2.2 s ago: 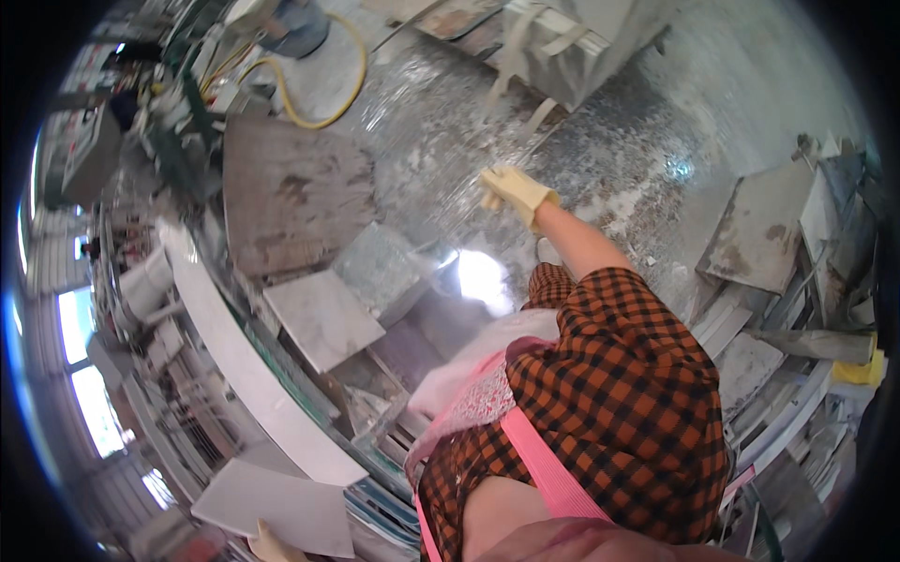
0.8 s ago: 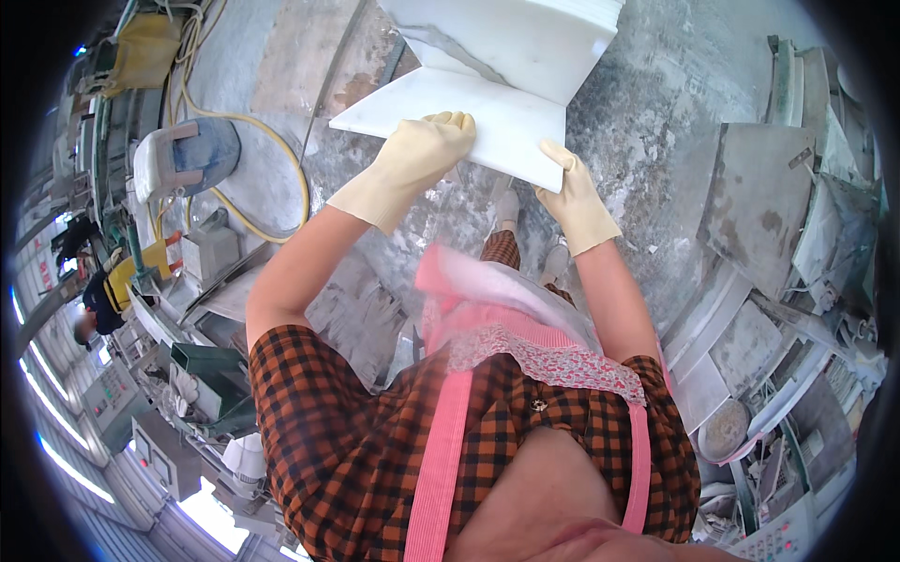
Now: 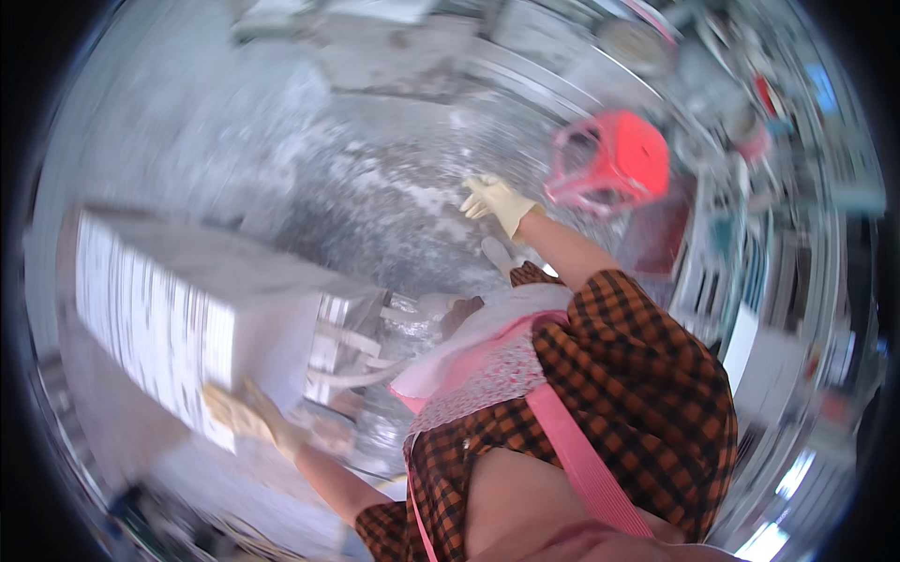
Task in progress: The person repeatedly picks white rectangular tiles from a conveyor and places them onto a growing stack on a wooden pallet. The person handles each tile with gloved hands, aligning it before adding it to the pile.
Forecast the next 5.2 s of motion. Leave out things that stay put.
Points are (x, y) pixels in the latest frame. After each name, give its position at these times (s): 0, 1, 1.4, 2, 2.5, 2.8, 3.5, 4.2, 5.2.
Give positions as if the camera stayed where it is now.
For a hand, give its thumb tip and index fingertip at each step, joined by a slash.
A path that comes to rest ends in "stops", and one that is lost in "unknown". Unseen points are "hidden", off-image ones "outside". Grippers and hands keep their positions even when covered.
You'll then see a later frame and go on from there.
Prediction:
white rectangular tile: (273, 354) (307, 399) stops
white rectangular tile: (741, 337) (741, 337) (741, 337) (731, 350) (733, 344) (729, 346) (747, 327) (745, 320) (727, 249)
left hand: (240, 378)/(205, 383) (667, 168)/(662, 161) (751, 249)/(747, 250) (747, 330)/(748, 329) (753, 313)/(753, 304) (749, 313)/(749, 311) (773, 293)/(773, 289) (790, 281)/(783, 278) (763, 303)/(765, 301)
right hand: (470, 181)/(467, 191) (742, 350)/(738, 353) (748, 379)/(743, 386) (739, 353)/(734, 366) (735, 352)/(735, 364) (735, 351)/(735, 364) (762, 339)/(754, 354) (759, 337)/(751, 337) (767, 249)/(755, 230)

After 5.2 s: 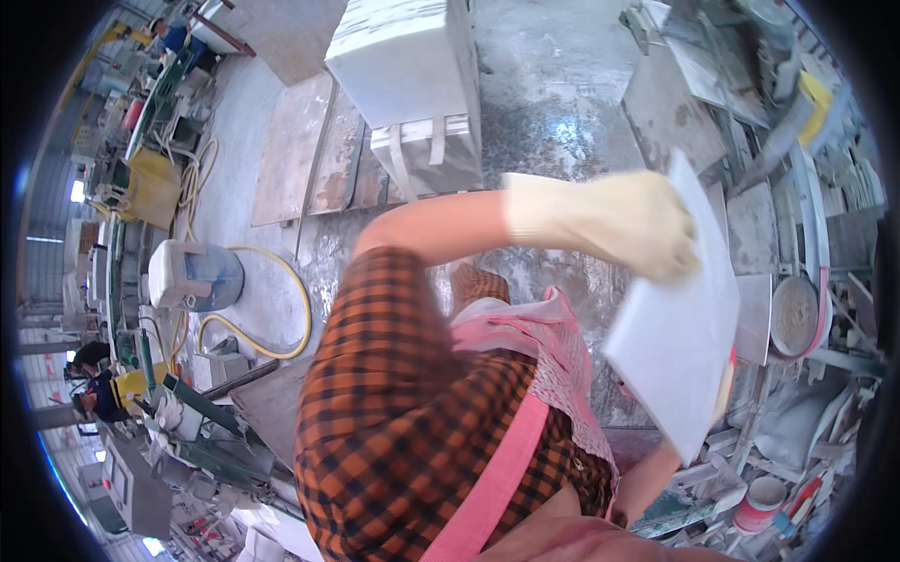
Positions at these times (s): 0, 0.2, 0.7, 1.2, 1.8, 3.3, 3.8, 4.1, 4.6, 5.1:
white rectangular tile: (682, 316) (519, 147) (366, 73) (396, 49) (424, 57) hidden hidden hidden hidden hidden
left hand: (666, 265)/(668, 258) (489, 142)/(494, 136) (355, 110)/(364, 117) (354, 110)/(359, 109) (384, 88)/(380, 86) outside (587, 561)/outside stops
right hand: (714, 369)/(719, 348) (639, 218)/(630, 209) (475, 105)/(470, 118) (480, 97)/(467, 105) (602, 268)/(593, 269) (489, 547)/(473, 544) (506, 561)/(481, 553) outside/(492, 559) outside/(493, 558) unknown

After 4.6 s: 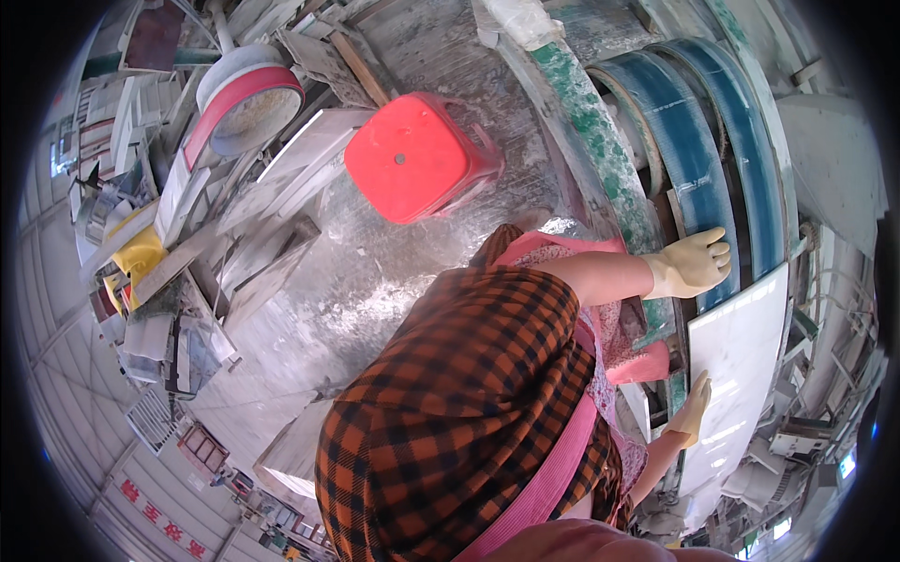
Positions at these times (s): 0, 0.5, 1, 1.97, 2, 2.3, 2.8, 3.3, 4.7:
left hand: (714, 271)/(714, 265) (713, 278)/(720, 265) (712, 278)/(722, 261) (694, 293)/(705, 271) (693, 294)/(703, 273) (695, 309)/(697, 294) (698, 315)/(696, 303) (697, 319)/(697, 304) (653, 348)/(661, 328)

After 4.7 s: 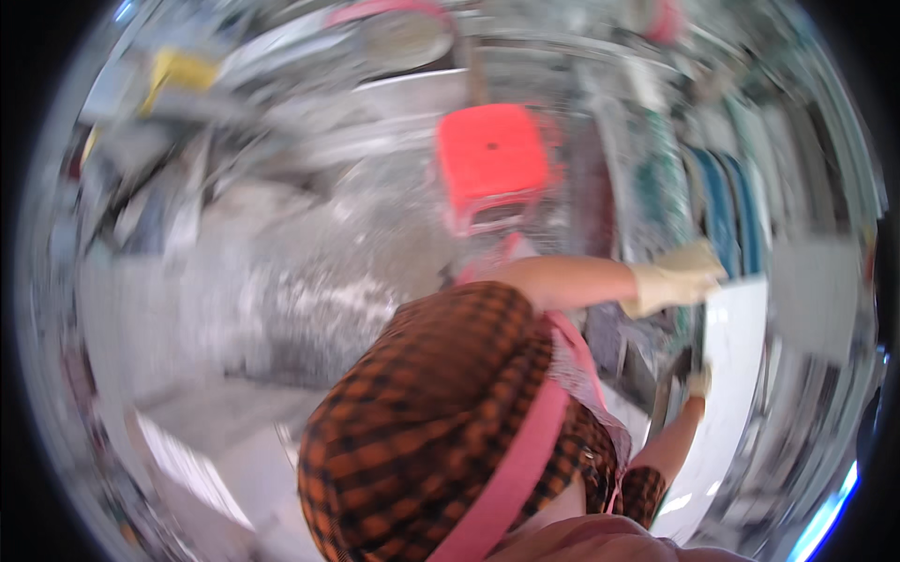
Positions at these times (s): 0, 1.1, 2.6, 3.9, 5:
white rectangular tile: (734, 333) (750, 354) (402, 554) (315, 550) (275, 495)
left hand: (710, 291)/(711, 282) (753, 310)/(744, 310) (389, 520)/(392, 511) (294, 543)/(298, 531) (522, 487)/(531, 478)
right hand: (693, 365)/(699, 358) (716, 386)/(716, 389) (400, 505)/(404, 504) (302, 519)/(300, 515) (336, 311)/(340, 300)

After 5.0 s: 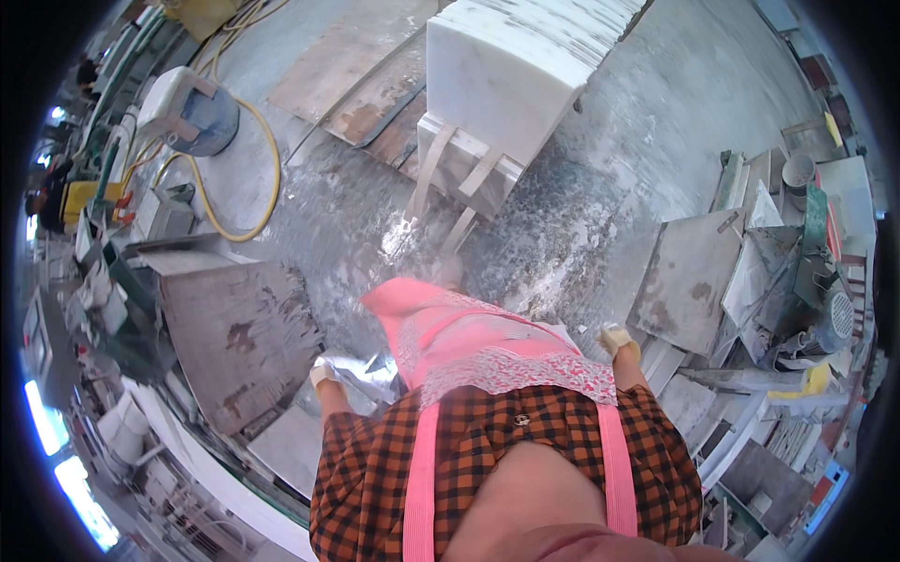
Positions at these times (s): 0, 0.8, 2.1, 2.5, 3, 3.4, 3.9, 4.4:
white rectangular tile: (278, 525) (278, 525) (290, 552) outside (390, 322) (500, 214) (504, 184) (543, 125)
left hand: (330, 348)/(331, 352) (336, 538)/(336, 535) outside outside (341, 395)/(343, 370) (511, 244)/(519, 237) (525, 200)/(530, 197) (535, 133)/(559, 101)
right hand: (600, 326)/(601, 331) (561, 300)/(566, 297) (452, 373)/(461, 372) (431, 371)/(433, 371) (439, 298)/(400, 312) (581, 244)/(552, 231) (584, 212)/(552, 200) (615, 171)/(566, 160)

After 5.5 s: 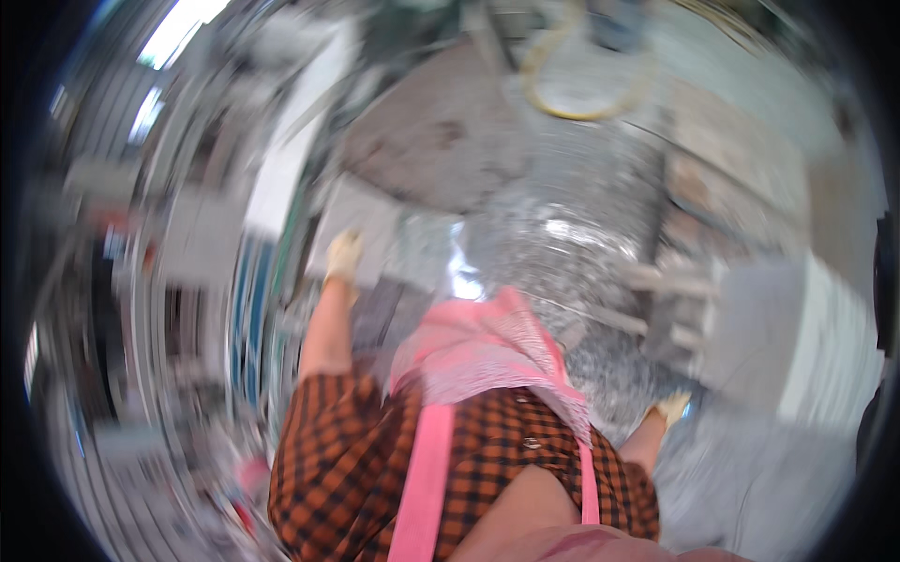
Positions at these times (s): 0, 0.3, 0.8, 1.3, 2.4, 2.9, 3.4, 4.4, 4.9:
white rectangular tile: (274, 197) (274, 197) (274, 197) (282, 211) (237, 161) (616, 276) (701, 306) (711, 288) (751, 304)
left hand: (358, 237)/(355, 232) (296, 233)/(296, 232) (276, 216)/(277, 216) (257, 237)/(265, 236) (223, 152)/(224, 150) (595, 252)/(616, 240) (734, 233)/(725, 235) (740, 219)/(739, 212) (585, 187)/(580, 179)
right hand: (682, 390)/(686, 388) (642, 342)/(647, 341) (560, 349)/(582, 345) (585, 363)/(602, 360) (576, 266)/(571, 264) (677, 314)/(648, 294) (702, 394)/(696, 368) (722, 370)/(719, 351) (731, 412)/(724, 383)

